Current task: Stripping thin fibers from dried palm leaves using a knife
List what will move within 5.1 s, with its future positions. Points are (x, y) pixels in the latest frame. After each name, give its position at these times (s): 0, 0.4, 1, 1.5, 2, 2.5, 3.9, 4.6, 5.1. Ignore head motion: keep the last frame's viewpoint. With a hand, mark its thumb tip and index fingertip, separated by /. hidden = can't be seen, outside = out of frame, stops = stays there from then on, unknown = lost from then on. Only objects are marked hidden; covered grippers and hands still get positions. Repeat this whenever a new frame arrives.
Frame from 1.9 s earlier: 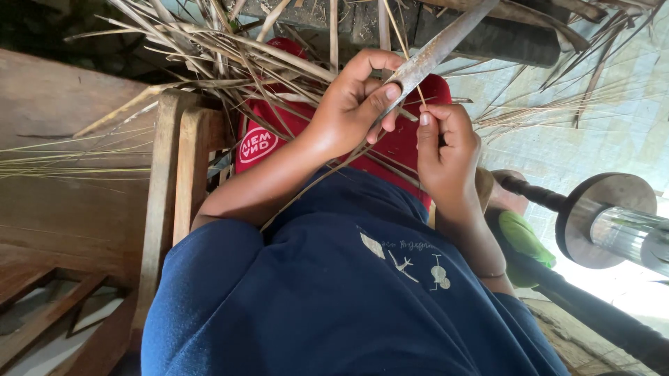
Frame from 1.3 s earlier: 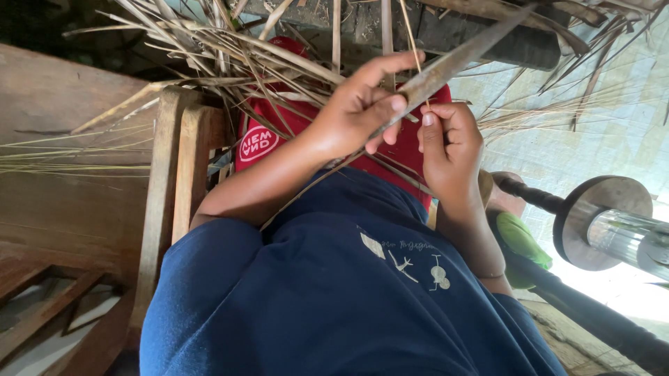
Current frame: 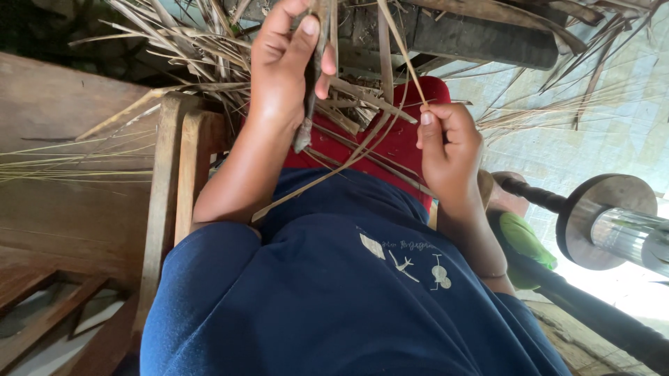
long metal knife: (319, 26) (431, 101) (412, 83) (327, 43) (390, 70) (439, 110) (425, 109) (430, 115) (420, 106)
thin dried palm leaf rib: (402, 48) (408, 53) (399, 50) (401, 55) (446, 50) (428, 56) (425, 59) (408, 54) (406, 53)
left hand: (311, 22)/outside (403, 113)/(424, 87) (395, 97)/(410, 68) (322, 23)/(328, 10) (380, 87)/(390, 54) (416, 121)/(438, 90) (407, 116)/(432, 98) (404, 121)/(427, 97) (406, 110)/(429, 83)
right hand: (428, 116)/(422, 115) (427, 113)/(429, 115) (426, 116)/(427, 106) (424, 118)/(424, 109) (441, 105)/(440, 103) (431, 106)/(437, 111) (426, 117)/(416, 115) (427, 118)/(421, 127) (429, 113)/(424, 108)

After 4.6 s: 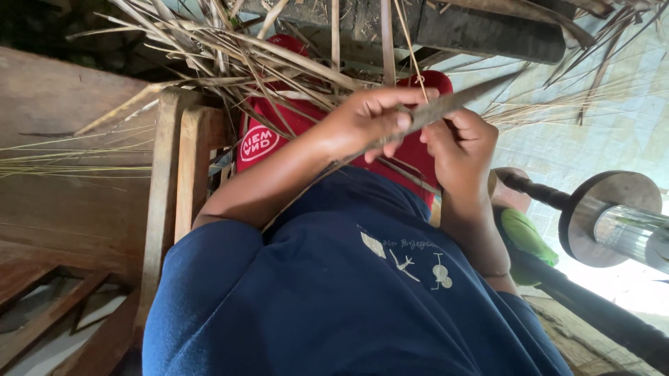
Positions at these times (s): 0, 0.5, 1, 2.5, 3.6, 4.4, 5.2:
long metal knife: (432, 113) (422, 103) (298, 55) (436, 104) (406, 71) (429, 86) (450, 109)
thin dried palm leaf rib: (410, 49) (408, 49) (440, 46) (417, 51) (406, 50) (418, 47) (442, 49)
left hand: (405, 118)/(429, 94) (408, 108)/(432, 80) (282, 6)/outside (414, 112)/(439, 85) (391, 82)/(407, 58) (408, 95)/(431, 65) (429, 118)/(455, 82)
right hand: (429, 115)/(423, 125) (431, 111)/(426, 106) (450, 102)/(437, 102) (439, 106)/(428, 119) (435, 111)/(424, 111) (442, 110)/(429, 103) (456, 99)/(447, 107)

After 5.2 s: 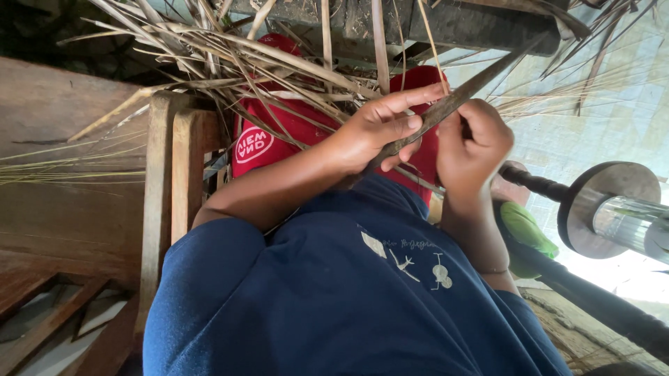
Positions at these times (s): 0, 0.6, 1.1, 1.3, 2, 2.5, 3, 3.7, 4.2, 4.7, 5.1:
long metal knife: (443, 109) (440, 104) (441, 99) (413, 71) (418, 82) (428, 99) (428, 98) (374, 59) (207, 55) (448, 120) (444, 136)
thin dried palm leaf rib: (434, 48) (425, 45) (430, 46) (424, 35) (415, 43) (421, 48) (414, 45) (397, 56) (543, 81) (444, 52) (427, 59)
left hand: (423, 118)/(448, 81) (421, 113)/(440, 83) (416, 109)/(435, 81) (397, 85)/(408, 47) (398, 91)/(416, 58) (406, 106)/(431, 77) (406, 107)/(431, 77) (364, 67)/(374, 31) outside/(167, 8) (424, 129)/(452, 86) (417, 133)/(453, 110)
right hand: (450, 98)/(441, 106) (433, 100)/(445, 106) (448, 95)/(440, 105) (442, 101)/(442, 91) (433, 99)/(431, 96) (439, 112)/(422, 120) (436, 106)/(430, 101) (435, 115)/(428, 112) (563, 83)/(551, 80) (440, 106)/(433, 109) (450, 125)/(439, 135)

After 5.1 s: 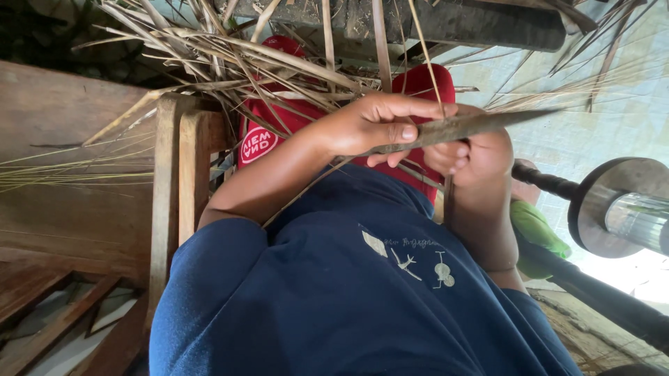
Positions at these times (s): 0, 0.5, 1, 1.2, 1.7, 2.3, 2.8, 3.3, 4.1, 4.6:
long metal knife: (444, 131) (420, 81) (435, 107) (433, 87) (422, 96) (435, 111) (413, 91) (427, 102) (448, 105) (440, 104)
thin dried palm leaf rib: (426, 54) (440, 52) (423, 49) (418, 46) (416, 45) (414, 48) (403, 51) (410, 52) (442, 41) (419, 45)
left hand: (417, 128)/(454, 104) (403, 85)/(425, 52) (415, 115)/(440, 84) (410, 99)/(433, 71) (405, 106)/(429, 76) (408, 122)/(432, 83) (391, 101)/(417, 77) (403, 109)/(430, 83) (422, 113)/(449, 87) (412, 113)/(435, 83)
right hand: (452, 120)/(441, 131) (451, 115)/(441, 133) (437, 113)/(426, 116) (432, 109)/(423, 122) (430, 110)/(417, 108) (424, 114)/(425, 141) (419, 116)/(409, 123) (430, 104)/(424, 108) (449, 122)/(436, 128) (426, 113)/(432, 130)

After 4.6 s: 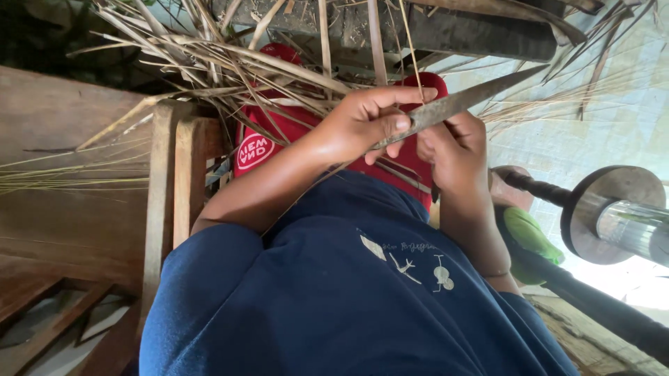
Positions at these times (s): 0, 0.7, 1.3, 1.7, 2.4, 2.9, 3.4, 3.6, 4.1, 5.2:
long metal knife: (434, 113) (446, 106) (426, 89) (421, 100) (417, 110) (344, 47) (419, 105) (388, 85) (408, 99) (168, 87)
thin dried palm leaf rib: (413, 55) (427, 57) (411, 52) (405, 50) (382, 57) (363, 65) (376, 59) (369, 59) (369, 57) (538, 71)
left hand: (406, 122)/(428, 93) (417, 117)/(430, 76) (398, 102)/(419, 78) (396, 108)/(418, 83) (393, 120)/(413, 95) (335, 56)/(349, 34) (395, 116)/(414, 92) (373, 95)/(391, 70) (384, 109)/(407, 86) (52, 25)/(115, 36)
right hand: (420, 121)/(426, 139) (437, 117)/(428, 128) (425, 115)/(414, 119) (419, 113)/(408, 116) (411, 112)/(405, 122) (403, 121)/(401, 110) (418, 114)/(408, 117) (411, 113)/(413, 108) (416, 112)/(414, 106) (564, 83)/(566, 74)

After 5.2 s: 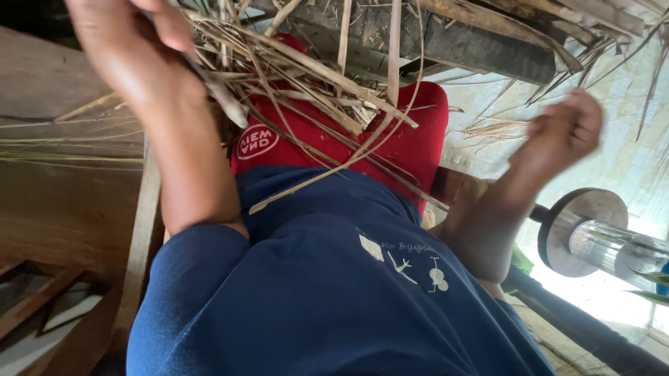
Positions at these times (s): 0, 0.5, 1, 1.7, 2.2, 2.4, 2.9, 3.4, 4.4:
long metal knife: (193, 65) (424, 80) (395, 50) (399, 63) (403, 53) (402, 56) (319, 20) (208, 43) (443, 100)
thin dried palm leaf rib: (544, 92) (414, 51) (408, 60) (421, 50) (418, 58) (418, 58) (409, 55) (586, 145) (426, 61)
left hand: outside/(144, 3) (404, 96)/(426, 56) (378, 57)/(397, 30) (379, 92)/(397, 46) (386, 66)/(403, 30) (387, 71)/(404, 32) (323, 10)/(331, 8) outside (422, 112)/(442, 82)
right hand: (565, 106)/(570, 98) (423, 116)/(417, 111) (433, 120)/(430, 110) (453, 116)/(453, 107) (456, 110)/(456, 100) (456, 109)/(456, 101) (474, 116)/(473, 111) (614, 122)/(617, 116) (449, 111)/(450, 91)

